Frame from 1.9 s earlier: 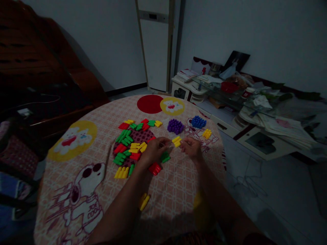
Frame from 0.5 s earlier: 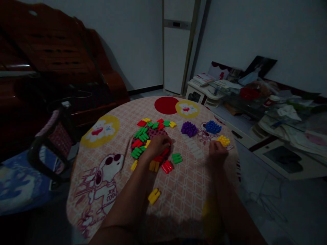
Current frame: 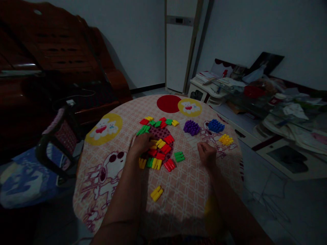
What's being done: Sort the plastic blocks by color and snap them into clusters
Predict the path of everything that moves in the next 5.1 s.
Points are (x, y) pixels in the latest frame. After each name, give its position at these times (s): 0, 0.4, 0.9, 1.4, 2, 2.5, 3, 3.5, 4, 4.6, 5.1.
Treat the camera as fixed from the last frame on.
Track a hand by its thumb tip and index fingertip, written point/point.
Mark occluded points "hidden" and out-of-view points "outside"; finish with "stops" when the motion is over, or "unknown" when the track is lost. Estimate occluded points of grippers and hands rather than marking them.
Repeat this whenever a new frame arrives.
yellow plastic block: (154, 143) (159, 134) (152, 135) stops
yellow plastic block: (161, 144) (161, 144) (161, 144) (168, 138) (185, 143) (184, 147) (219, 137) (219, 138) hidden hidden hidden
yellow plastic block: (149, 118) (149, 118) (149, 118) (149, 118) (149, 118) (149, 118) (149, 118) (149, 118) (150, 117) (166, 130) (185, 145)
left hand: (153, 143)/(155, 140) (159, 135)/(159, 133) (152, 135)/(151, 132) (167, 138)/(166, 137) (187, 142)/(182, 144) (185, 143)/(181, 148) (185, 142)/(182, 144) (185, 142)/(182, 144) (152, 118)/(150, 113) (159, 135)/(161, 130) (186, 150)/(188, 137)
right hand: (199, 145)/(197, 148) (198, 145)/(196, 148) (197, 145)/(195, 148) (194, 146)/(192, 146) (187, 148)/(184, 142) (189, 149)/(184, 146) (220, 138)/(219, 140) (221, 139)/(221, 139) (213, 140)/(211, 139) (208, 141)/(204, 140) (189, 144)/(185, 143)

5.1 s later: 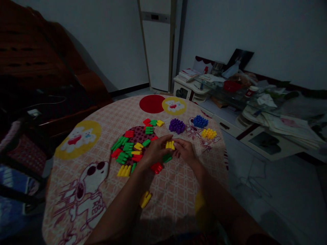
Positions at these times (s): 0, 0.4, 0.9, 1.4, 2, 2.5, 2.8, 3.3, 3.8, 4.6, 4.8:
yellow plastic block: (170, 145) (176, 144) (210, 135) (210, 137) hidden hidden hidden hidden hidden hidden hidden
yellow plastic block: (160, 123) (160, 123) (160, 123) (160, 123) (160, 123) (167, 135) (172, 142) (212, 143) (216, 141) hidden hidden
left hand: (171, 150)/(173, 137) (175, 148)/(176, 141) (171, 145)/(172, 140) (170, 145)/(171, 141) (152, 135)/(154, 132) (147, 133)/(148, 131) (147, 133)/(148, 131) (150, 134)/(151, 132) (149, 134)/(150, 132) (132, 133)/(134, 130) (131, 133)/(133, 130)
right hand: (174, 144)/(171, 143) (180, 144)/(177, 142) (212, 138)/(212, 138) (212, 139)/(213, 141) (166, 133)/(165, 131) (157, 131)/(157, 129) (173, 145)/(172, 140) (210, 147)/(212, 144) (213, 144)/(219, 138) (190, 147)/(188, 145) (153, 167)/(150, 166)

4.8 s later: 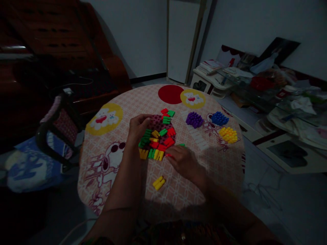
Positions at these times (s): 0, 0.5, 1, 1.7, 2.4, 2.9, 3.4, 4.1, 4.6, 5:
yellow plastic block: (159, 155) (190, 145) (217, 137) (223, 136) hidden hidden hidden hidden hidden hidden
yellow plastic block: (154, 140) (154, 140) (154, 140) (154, 140) (181, 138) (200, 137) (220, 146) (215, 143) (229, 149) (232, 142)
right hand: (169, 155)/(166, 154) (157, 152)/(155, 151) (220, 138)/(216, 136) (223, 137)/(220, 137) (155, 138)/(155, 139) (201, 139)/(199, 136) (229, 147)/(227, 148) (213, 145)/(213, 145) (227, 148)/(227, 148) (232, 144)/(232, 143)

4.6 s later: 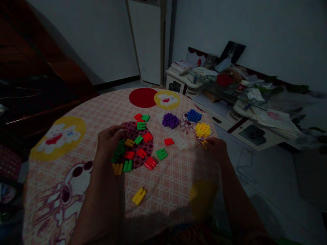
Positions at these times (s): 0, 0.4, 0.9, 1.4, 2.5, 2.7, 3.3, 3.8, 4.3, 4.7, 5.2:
yellow plastic block: (129, 143) (129, 143) (129, 143) (129, 143) (197, 124) (197, 126) hidden hidden hidden hidden hidden
yellow plastic block: (205, 144) (206, 137) hidden hidden hidden hidden hidden hidden hidden hidden hidden
yellow plastic block: (118, 169) (118, 169) (118, 169) (118, 169) (118, 169) (118, 169) (118, 169) (118, 169) (113, 169) (190, 133) (196, 131)
left hand: (125, 131)/(126, 128) (126, 131)/(126, 128) (122, 131)/(124, 128) (117, 131)/(119, 128) (122, 131)/(122, 128) (121, 131)/(122, 128) (119, 131)/(120, 128) (95, 132)/(97, 129) (96, 133)/(96, 129) stops
right hand: (204, 143)/(204, 143) (207, 138)/(208, 138) (209, 137)/(210, 136) (142, 146)/(140, 147) (199, 123)/(197, 121) (198, 125)/(196, 123) (191, 126)/(190, 124) (123, 170)/(124, 170) (116, 171)/(113, 168) (189, 135)/(187, 131) (196, 132)/(196, 130)

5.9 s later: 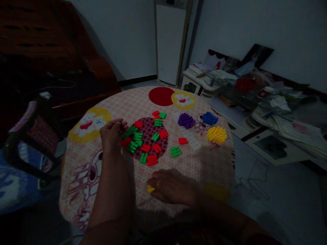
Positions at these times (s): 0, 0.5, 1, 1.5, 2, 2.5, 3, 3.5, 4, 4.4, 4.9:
yellow plastic block: (151, 189) (209, 142) (217, 140) (217, 139) hidden hidden hidden hidden hidden hidden hidden
red plastic block: (183, 141) (183, 141) (183, 141) (183, 141) (178, 141) (196, 136) stops
red plastic block: hidden hidden hidden hidden hidden hidden hidden hidden (156, 122) (186, 139) (191, 138)
left hand: (121, 124)/(121, 121) (125, 125)/(124, 121) (126, 125)/(125, 121) (126, 124)/(125, 121) (125, 124)/(125, 121) (133, 123)/(134, 121) (139, 126)/(138, 120) (149, 123)/(153, 118) (153, 126)/(155, 121) (183, 140)/(185, 137) (188, 140)/(191, 137)
right hand: (153, 192)/(152, 190) (208, 145)/(207, 141) (218, 143)/(217, 140) (217, 140)/(217, 139) (177, 142)/(178, 141) (194, 135)/(195, 133) (196, 132)/(195, 138) (199, 131)/(197, 139) (201, 131)/(195, 135) stops

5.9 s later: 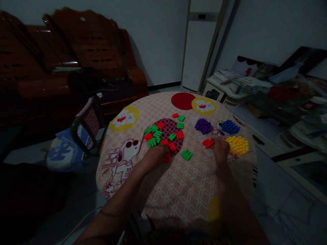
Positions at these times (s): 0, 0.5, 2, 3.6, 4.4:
red plastic block: (167, 157) (199, 142) hidden (203, 144) (204, 144)
red plastic block: (149, 137) (149, 137) hidden (192, 138) (198, 144)
left hand: (164, 160)/(167, 158) (194, 144)/(197, 142) (149, 136)/(147, 133) (193, 142)/(196, 140) (201, 149)/(201, 143)

